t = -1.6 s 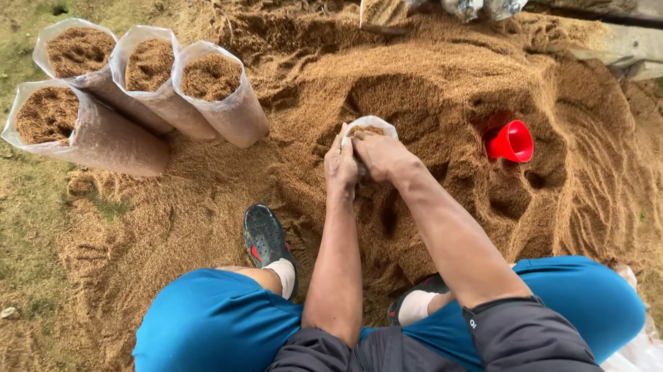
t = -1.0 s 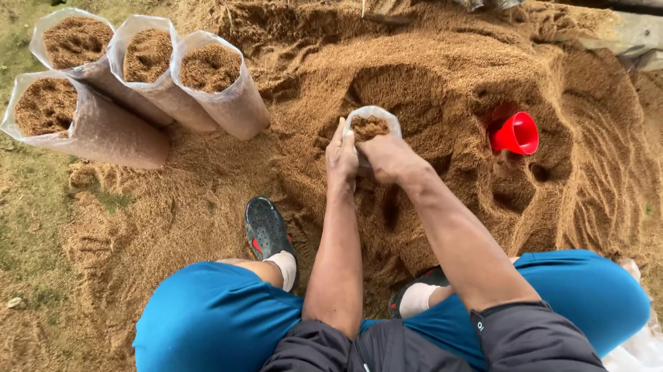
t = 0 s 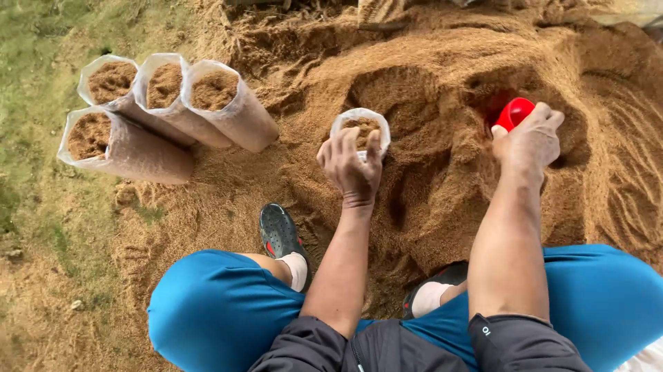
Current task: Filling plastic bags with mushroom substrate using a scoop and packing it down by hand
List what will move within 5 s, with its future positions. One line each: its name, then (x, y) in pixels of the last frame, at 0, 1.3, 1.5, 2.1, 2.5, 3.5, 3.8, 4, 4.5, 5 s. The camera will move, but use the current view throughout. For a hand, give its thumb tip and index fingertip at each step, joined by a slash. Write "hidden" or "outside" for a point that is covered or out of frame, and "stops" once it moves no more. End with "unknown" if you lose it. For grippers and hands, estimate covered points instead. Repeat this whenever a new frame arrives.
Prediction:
red plastic funnel scoop: (515, 115) (407, 185) (409, 185) (410, 146) (347, 130) (416, 88) (472, 116) (456, 129) stops
translucent plastic bag of substrate: (360, 135) (380, 157) (389, 162) (355, 146) (340, 139) (341, 135) (350, 138) (350, 141) (352, 138) (350, 136)
left hand: (375, 133)/(356, 133) (379, 151)/(363, 143) (385, 149)/(367, 136) (336, 147)/(333, 138) (324, 142)/(326, 130) (330, 139)/(310, 131) (333, 142)/(327, 146) (331, 141)/(329, 137) (327, 138)/(331, 128) (329, 136)/(336, 130)
right hand: (497, 130)/(534, 114) (399, 186)/(399, 184) (399, 184)/(399, 183) (411, 159)/(408, 158) (378, 146)/(379, 142) (461, 92)/(455, 91) (494, 123)/(499, 117) (416, 126)/(424, 109) (343, 166)/(341, 142) (352, 168)/(347, 162)

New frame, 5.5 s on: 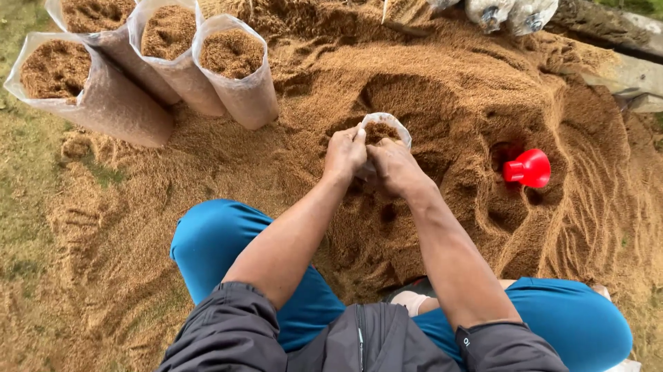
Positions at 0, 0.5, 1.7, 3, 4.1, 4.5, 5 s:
red plastic funnel scoop: (528, 168) (528, 168) (528, 168) (530, 170) (379, 51) (403, 86) (436, 124)
left hand: (364, 135)/(366, 131) (367, 129)/(368, 120) (370, 138)/(373, 127) (352, 138)/(363, 127) (350, 148)/(356, 135) (359, 142)/(359, 132) (361, 143)/(359, 128)
right hand: (367, 172)/(368, 167) (376, 158)/(367, 136) (386, 159)/(384, 133) (532, 175)/(543, 187) (367, 81)/(364, 79) (391, 113)/(387, 112) (430, 150)/(429, 150)

